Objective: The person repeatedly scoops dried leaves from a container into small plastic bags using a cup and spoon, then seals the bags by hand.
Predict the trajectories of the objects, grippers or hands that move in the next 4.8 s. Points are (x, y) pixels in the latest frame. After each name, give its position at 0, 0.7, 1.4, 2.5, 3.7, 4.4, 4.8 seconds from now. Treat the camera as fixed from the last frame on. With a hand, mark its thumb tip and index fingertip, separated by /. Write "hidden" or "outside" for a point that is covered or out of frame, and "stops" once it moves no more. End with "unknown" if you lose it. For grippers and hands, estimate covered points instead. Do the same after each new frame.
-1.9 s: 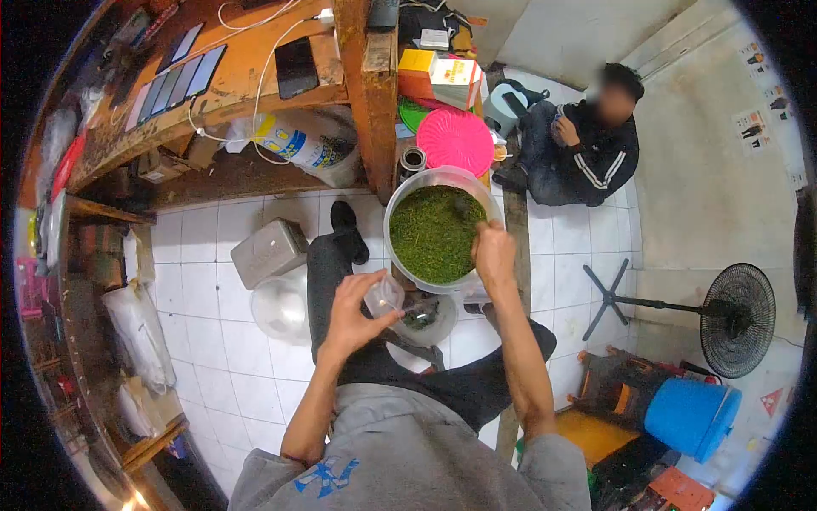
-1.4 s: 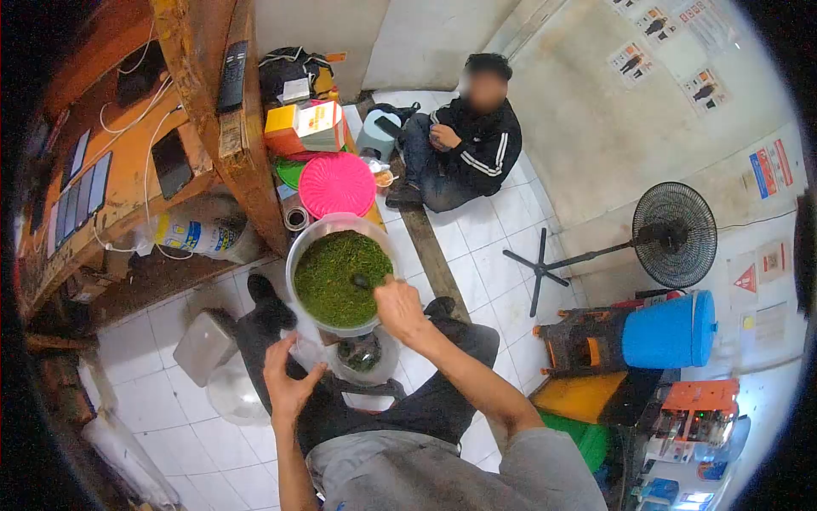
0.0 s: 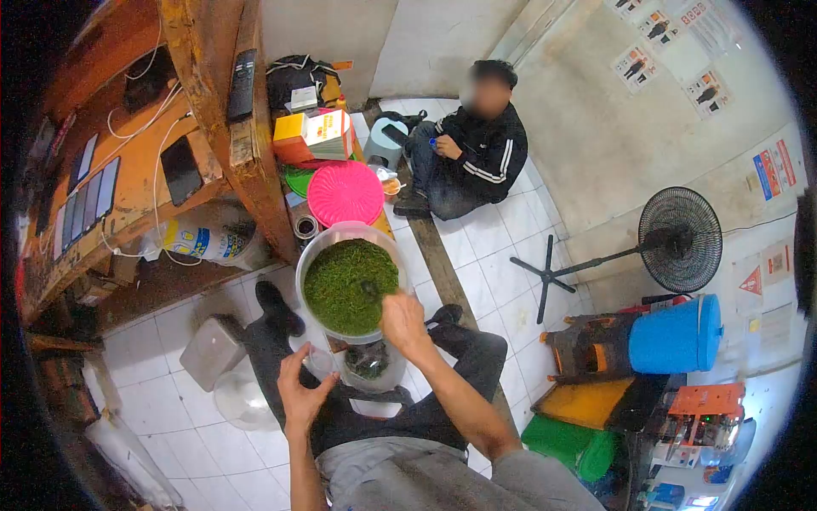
black plastic spoon: (377, 296) (358, 296) (362, 300) (374, 295) stops
small clear plastic bag: (320, 364) (315, 368) (312, 340) (343, 283) (367, 310) (393, 373) hidden
left hand: (334, 377)/(308, 347) (332, 378)/(301, 348) (329, 350)/(301, 320) (357, 293)/(333, 266) (356, 305)/(359, 303) (383, 376)/(378, 366) (336, 387)/(327, 371)
right hand: (388, 314)/(390, 311) (373, 311)/(367, 303) (375, 313)/(369, 306) (363, 293)/(362, 281) (386, 314)/(392, 289) (403, 379)/(405, 365) (411, 326)/(416, 318)

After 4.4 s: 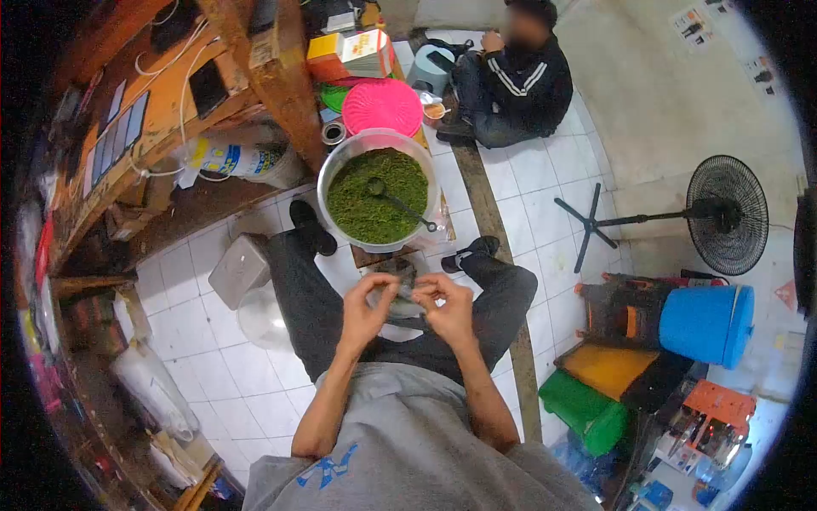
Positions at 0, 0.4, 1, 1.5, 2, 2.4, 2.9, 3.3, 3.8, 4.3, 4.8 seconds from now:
black plastic spoon: (400, 204) (400, 204) (400, 204) (400, 204) (400, 204) (400, 204) (400, 204) (400, 204) (400, 204) (385, 197) (383, 215)
small clear plastic bag: hidden hidden (442, 225) (439, 285) (410, 300) (393, 295) (397, 287) (396, 275) (386, 284) (349, 272) (301, 260)
left hand: (394, 288)/(391, 277) (346, 297)/(339, 280) (387, 300)/(385, 288) (437, 284)/(438, 286) (409, 291)/(407, 294) (400, 292)/(394, 292) (391, 298)/(383, 299) (375, 280)/(357, 256) (393, 298)/(379, 242) (366, 285)/(347, 246) (320, 271)/(289, 228)
right hand: (416, 295)/(420, 279) (439, 247)/(445, 239) (445, 236)/(444, 234) (456, 292)/(460, 288) (416, 301)/(414, 280) (403, 301)/(395, 282) (411, 290)/(408, 276) (414, 275)/(417, 267) (400, 290)/(397, 273) (393, 207)/(395, 202) (374, 215)/(374, 214)

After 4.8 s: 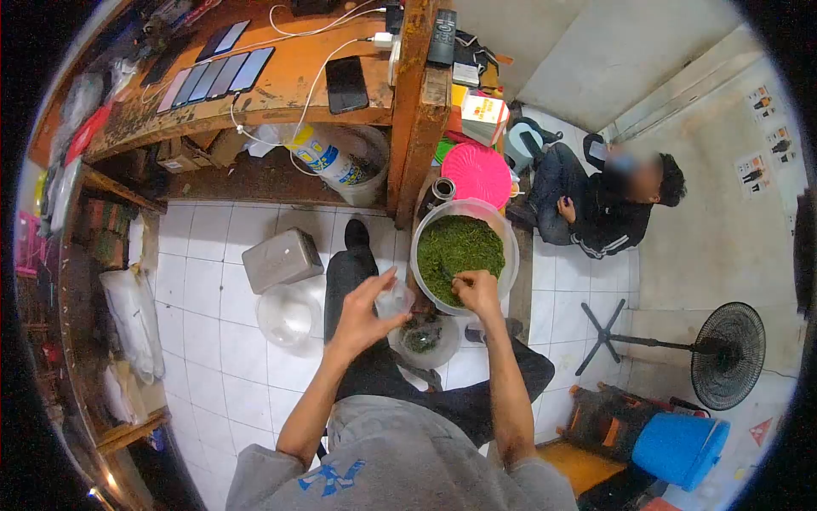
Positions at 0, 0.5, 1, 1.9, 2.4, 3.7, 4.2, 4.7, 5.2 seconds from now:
black plastic spoon: (456, 278) (491, 263) (495, 258) (491, 267) stops
small clear plastic bag: (394, 300) (461, 253) (471, 251) (493, 279) (497, 313) hidden hidden hidden hidden
small clear plastic bag: hidden hidden hidden hidden hidden (493, 299) (489, 321) (462, 334) (468, 339)
left hand: (407, 316)/(395, 267) (468, 267)/(463, 223) (473, 265)/(469, 223) (487, 264)/(488, 261) (494, 300)/(494, 301) (434, 349)/(433, 333) (487, 329)/(483, 330) (457, 334)/(455, 338) (466, 344)/(466, 346)
right hand: (457, 279)/(456, 278) (502, 281)/(503, 272) (504, 282)/(508, 272) (511, 282)/(516, 276) (507, 311)/(523, 297) (490, 306)/(492, 307) (491, 329)/(493, 331) (487, 305)/(490, 300) (468, 355)/(476, 337)

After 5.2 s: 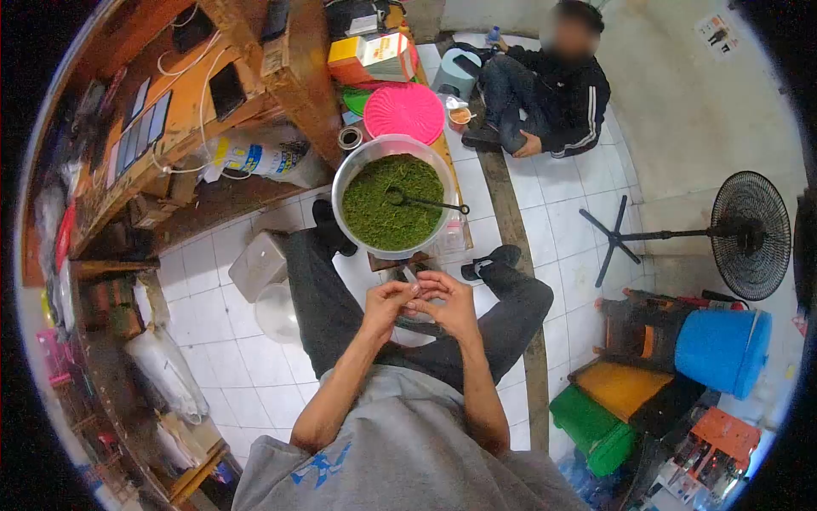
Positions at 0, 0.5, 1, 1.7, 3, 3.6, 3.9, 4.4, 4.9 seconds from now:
black plastic spoon: (426, 202) (426, 202) (426, 202) (426, 202) (423, 191) (423, 195) (422, 204) (420, 218) (420, 218)
small clear plastic bag: (412, 281) (409, 292) (406, 286) (381, 292) (373, 189) (379, 185) (383, 176) (392, 207) (404, 266)
left hand: (413, 286)/(416, 289) (413, 293)/(411, 297) (396, 287)/(383, 266) (397, 307)/(391, 266) (385, 202)/(364, 173) (393, 198)/(370, 167) (392, 198)/(359, 161) (385, 197)/(388, 187) (399, 258)/(402, 253)
right hand: (413, 299)/(419, 276) (415, 289)/(414, 278) (421, 283)/(425, 274) (400, 289)/(398, 273) (426, 204)/(427, 200) (430, 203)/(431, 195) (392, 188)/(392, 178) (411, 211)/(409, 201) (411, 263)/(424, 243)

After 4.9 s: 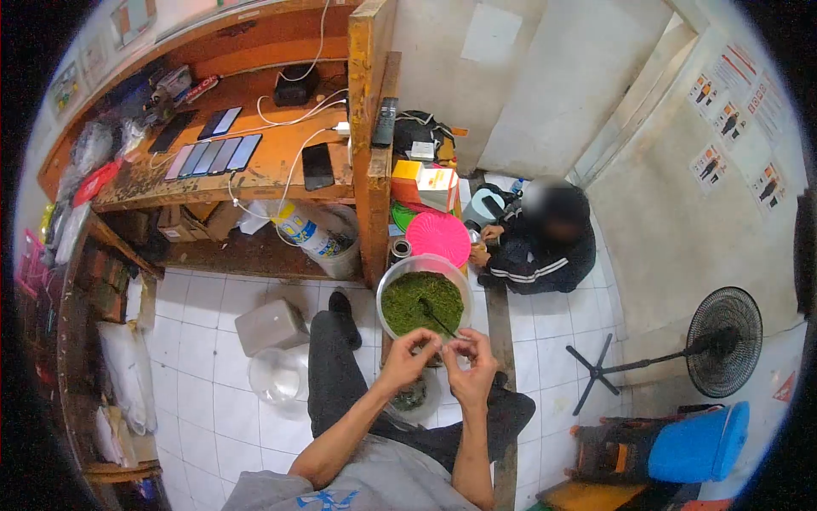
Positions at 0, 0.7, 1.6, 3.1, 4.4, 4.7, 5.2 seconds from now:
small clear plastic bag: hidden hidden (454, 365) (460, 367) (420, 408) (422, 407) (425, 403)
left hand: (439, 342)/(440, 340) (388, 366)/(386, 355) (395, 376)/(395, 372) (431, 392)/(431, 387) (423, 402)/(420, 406) (424, 399)/(422, 398) (423, 397)/(421, 397)
right hand: (448, 346)/(461, 334) (434, 383)/(446, 373) (456, 373)/(458, 374) (459, 372)/(459, 373) (430, 406)/(433, 398) (432, 406)/(435, 396) (437, 404)/(443, 392)

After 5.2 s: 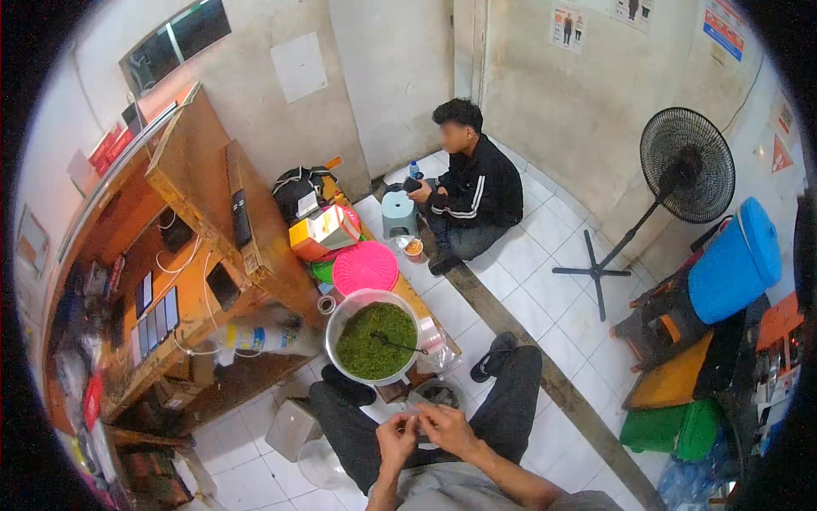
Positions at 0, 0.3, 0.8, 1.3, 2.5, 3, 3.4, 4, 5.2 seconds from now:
black plastic spoon: (398, 345) (398, 345) (398, 345) (398, 345) (398, 345) (380, 341) (354, 341) (379, 350) (385, 340)
small clear plastic bag: (416, 423) (414, 419) (412, 422) (418, 417) (402, 423) (361, 418) (355, 423) (357, 427) (324, 352)
left hand: (415, 418)/(415, 419) (410, 419)/(412, 422) (410, 427)/(401, 431) (414, 417)/(399, 397) (413, 433)/(403, 409) (375, 428)/(357, 408) (370, 434)/(350, 415) (372, 439)/(350, 419) (334, 360)/(314, 344)
right hand: (422, 419)/(419, 408) (418, 420)/(414, 405) (418, 421)/(414, 407) (429, 414)/(426, 407) (414, 415)/(412, 405) (399, 349)/(403, 346) (378, 350)/(367, 343) (402, 357)/(398, 353) (399, 342)/(394, 336)

